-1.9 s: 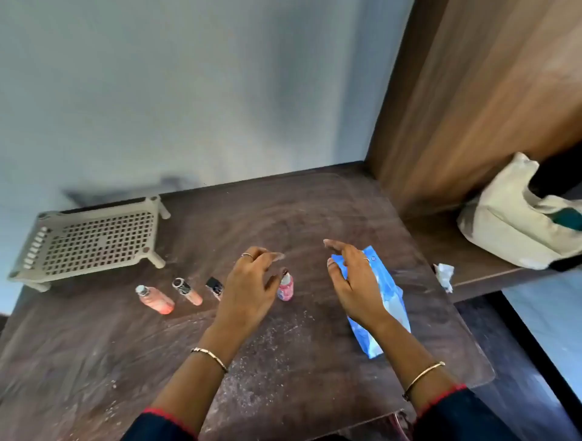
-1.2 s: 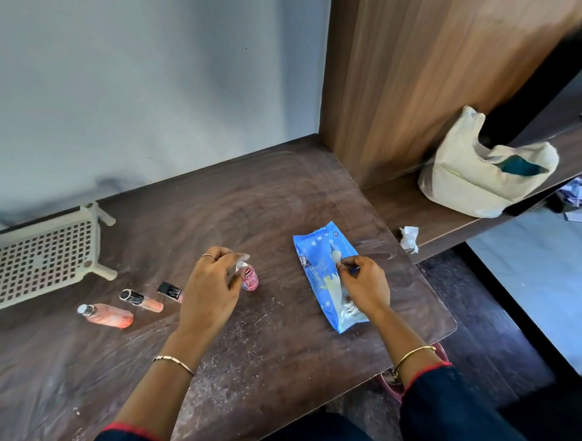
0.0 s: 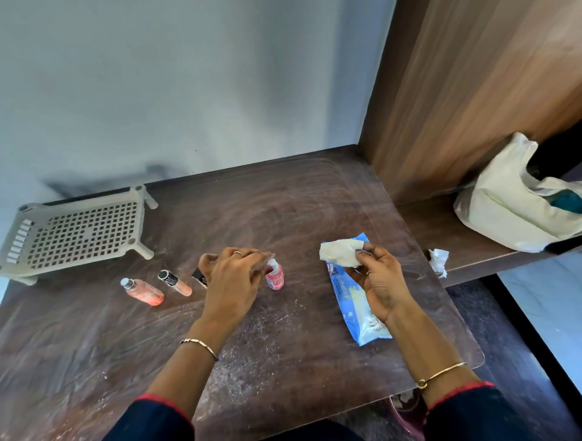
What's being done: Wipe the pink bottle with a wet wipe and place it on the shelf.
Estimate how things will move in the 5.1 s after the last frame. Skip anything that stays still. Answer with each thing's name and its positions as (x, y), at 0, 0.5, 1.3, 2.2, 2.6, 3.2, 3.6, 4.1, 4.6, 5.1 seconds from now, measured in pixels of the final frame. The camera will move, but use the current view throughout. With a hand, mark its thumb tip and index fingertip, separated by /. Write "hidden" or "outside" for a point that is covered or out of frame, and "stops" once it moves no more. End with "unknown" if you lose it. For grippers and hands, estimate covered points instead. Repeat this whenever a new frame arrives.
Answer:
pink spray bottle with white nozzle: (275, 275) (275, 275) (276, 297) (273, 316) (258, 308) (264, 321) (259, 329) (255, 329) (258, 338) (253, 335)
white wet wipe: (341, 252) (338, 246) (259, 271) (265, 325) (268, 352) (281, 367) (291, 331) (251, 356) (248, 351) (249, 365)
left hand: (263, 271)/(269, 254) (269, 269)/(272, 256) (252, 254)/(258, 253) (249, 272)/(255, 272) (240, 284)/(246, 283) (246, 301)/(255, 292) (245, 315)/(253, 304) (247, 325)/(249, 309) (250, 331)/(251, 311) (244, 333)/(247, 317)
right hand: (356, 252)/(352, 245) (338, 247)/(340, 230) (268, 280)/(263, 270) unknown

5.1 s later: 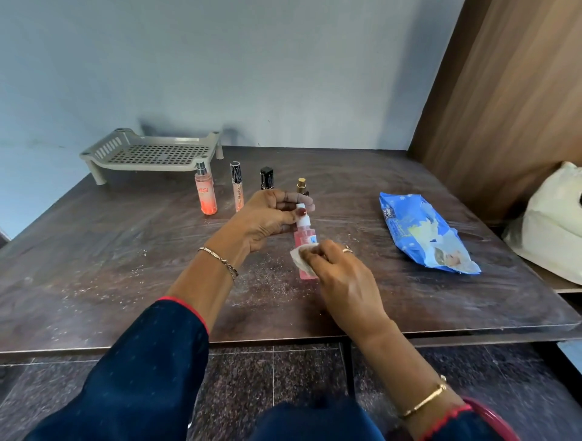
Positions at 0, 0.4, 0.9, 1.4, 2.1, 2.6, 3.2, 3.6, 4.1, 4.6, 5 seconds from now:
pink spray bottle with white nozzle: (306, 244) (306, 251) (300, 246) (298, 243) (294, 246) (291, 255) (282, 258) (282, 249) (279, 251) (271, 250) (269, 252)
white wet wipe: (303, 257) (305, 239) (308, 258) (304, 278) (298, 267) (291, 234) (280, 243) (281, 278) (283, 234) (283, 264) (277, 247)
left hand: (307, 215)/(311, 204) (305, 218)/(311, 206) (296, 219)/(303, 208) (293, 218)/(300, 206) (297, 218)/(300, 205) (295, 219)/(298, 207) (281, 221)/(286, 207) (289, 218)/(289, 209) (281, 217)/(286, 204) (265, 220)/(273, 205) (268, 223)/(276, 209)
right hand: (316, 272)/(307, 255) (318, 239)/(308, 231) (324, 267)/(310, 257) (315, 289)/(311, 284) (306, 285)/(300, 274) (296, 253)/(292, 231) (284, 253)/(283, 246) (286, 289)/(286, 284) (279, 242)/(285, 232) (277, 272)/(286, 261) (266, 263)/(282, 248)

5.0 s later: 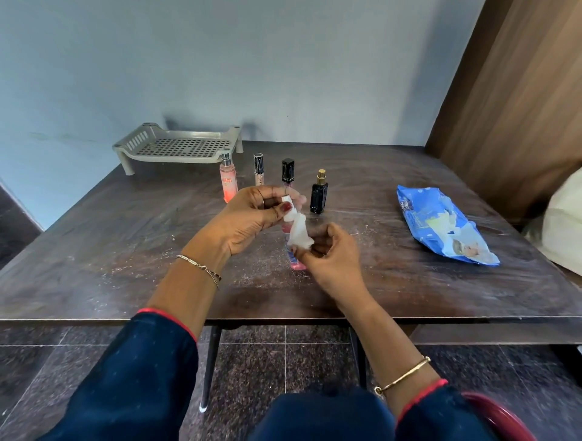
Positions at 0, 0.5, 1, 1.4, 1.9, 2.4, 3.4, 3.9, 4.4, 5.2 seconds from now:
pink spray bottle with white nozzle: (293, 237) (298, 237) (296, 235) (300, 237) (305, 243) (299, 248) (304, 244) (304, 245) (304, 244) (299, 238)
white wet wipe: (300, 233) (301, 242) (297, 260) (304, 266) (317, 208) (312, 211) (305, 217) (315, 240) (319, 243) (292, 246)
left hand: (292, 210)/(300, 196) (297, 212)/(303, 197) (296, 211)/(301, 196) (314, 250)/(309, 229) (318, 258)/(312, 239) (312, 261)/(314, 247) (316, 259)/(315, 239) (317, 260)/(312, 240) (315, 259)/(311, 241) (304, 261)/(310, 249)
right hand: (289, 248)/(304, 234) (314, 246)/(306, 237) (295, 269)/(313, 264) (299, 272)/(315, 263) (320, 215)/(317, 204) (302, 220)/(292, 222) (317, 234)/(301, 211) (324, 247)/(309, 225) (329, 248)/(312, 224) (306, 256)/(301, 240)

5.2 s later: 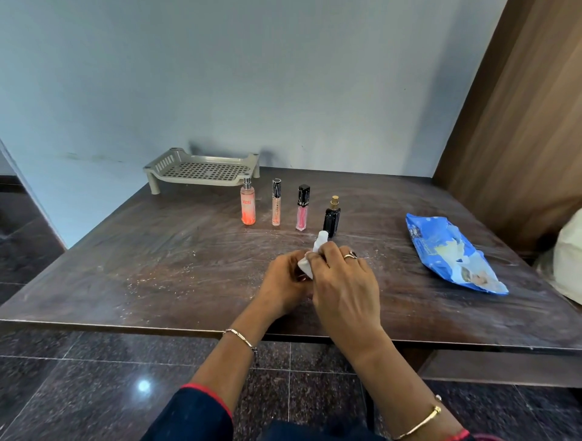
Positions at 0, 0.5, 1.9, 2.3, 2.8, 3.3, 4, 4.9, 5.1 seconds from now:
pink spray bottle with white nozzle: (313, 258) (318, 264) (303, 244) (296, 240) (286, 241) (289, 244) (287, 241) (284, 237) (281, 238)
white wet wipe: (306, 265) (336, 239) (313, 225) (303, 235) (293, 259) (289, 235) (284, 228) (308, 256) (309, 263)
left hand: (317, 280)/(323, 269) (331, 280)/(326, 262) (300, 245)/(313, 239) (294, 244)/(304, 236) (283, 227)/(298, 229) (281, 226)/(302, 226) (294, 241)/(301, 228) (270, 228)/(291, 224) (266, 228)/(289, 221)
right hand: (320, 275)/(316, 259) (335, 241)/(329, 234) (315, 239)/(307, 224) (312, 250)/(302, 237) (304, 271)/(292, 259) (300, 253)/(291, 233) (289, 251)/(283, 228) (307, 263)/(303, 253) (308, 265)/(306, 260)

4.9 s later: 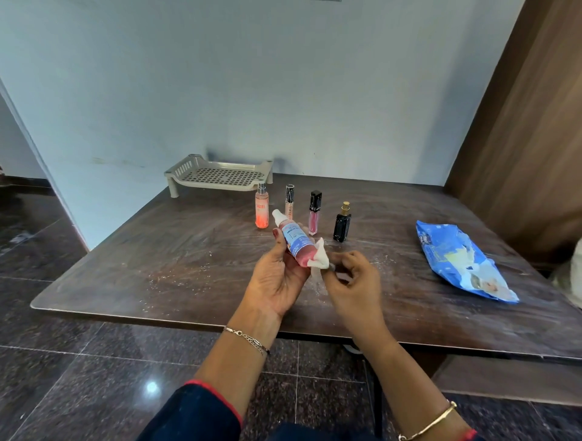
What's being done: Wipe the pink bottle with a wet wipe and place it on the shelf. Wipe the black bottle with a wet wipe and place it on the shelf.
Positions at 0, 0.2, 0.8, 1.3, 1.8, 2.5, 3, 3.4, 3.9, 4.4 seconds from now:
pink spray bottle with white nozzle: (296, 239) (294, 240) (300, 241) (299, 249) (288, 247) (233, 229) (232, 158) (242, 164) (242, 169) hidden
white wet wipe: (319, 257) (320, 264) (328, 259) (334, 237) (294, 249) (282, 283) (289, 281) stops
left hand: (284, 230)/(304, 227) (280, 231)/(302, 224) (295, 222)/(307, 224) (296, 234)/(312, 232) (282, 230)/(296, 232) (231, 214)/(236, 216) (237, 142)/(235, 150) (245, 155)/(236, 154) (250, 162)/(237, 158) (268, 140)/(258, 134)
right hand: (318, 265)/(315, 255) (320, 266)/(318, 262) (320, 263)/(326, 264) (336, 238)/(340, 228) (305, 262)/(289, 251) (282, 273)/(285, 269) (258, 141)/(251, 139) (255, 144)/(237, 123) (265, 149)/(245, 132) (292, 141)/(280, 137)

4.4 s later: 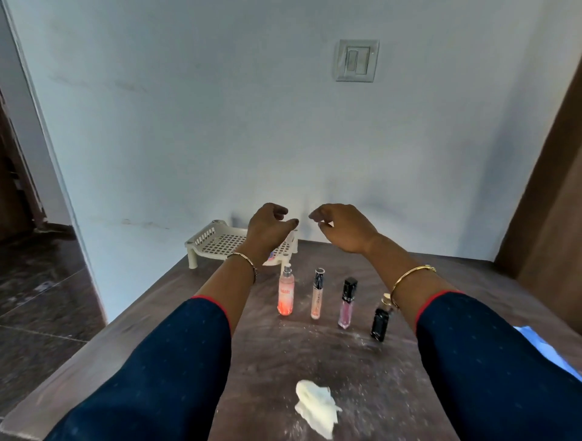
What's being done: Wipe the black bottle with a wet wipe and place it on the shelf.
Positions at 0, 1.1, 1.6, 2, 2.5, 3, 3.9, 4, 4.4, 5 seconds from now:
white wet wipe: (317, 407) (317, 407) (317, 407) (317, 407) (327, 371) (281, 352) (295, 345) (291, 351) (289, 358) (287, 387)
black bottle with gold top: (381, 321) (390, 325) (370, 347) (296, 348) (283, 365) (289, 371) (289, 371) (289, 375) (290, 377) (289, 371)
left hand: (296, 220)/(285, 212) (391, 300)/(392, 292) (362, 311)/(359, 304) (296, 311)/(293, 306) (286, 326)/(286, 319) (294, 328)/(293, 321) (299, 331)/(297, 325) stops
right hand: (323, 222)/(309, 216) (412, 312)/(408, 308) (402, 343)/(402, 338) (326, 376)/(330, 379) (325, 375)/(324, 361) (298, 358)/(286, 349) (307, 349)/(297, 340) (303, 362)/(294, 351) (305, 372)/(296, 363) (306, 395)/(294, 389)

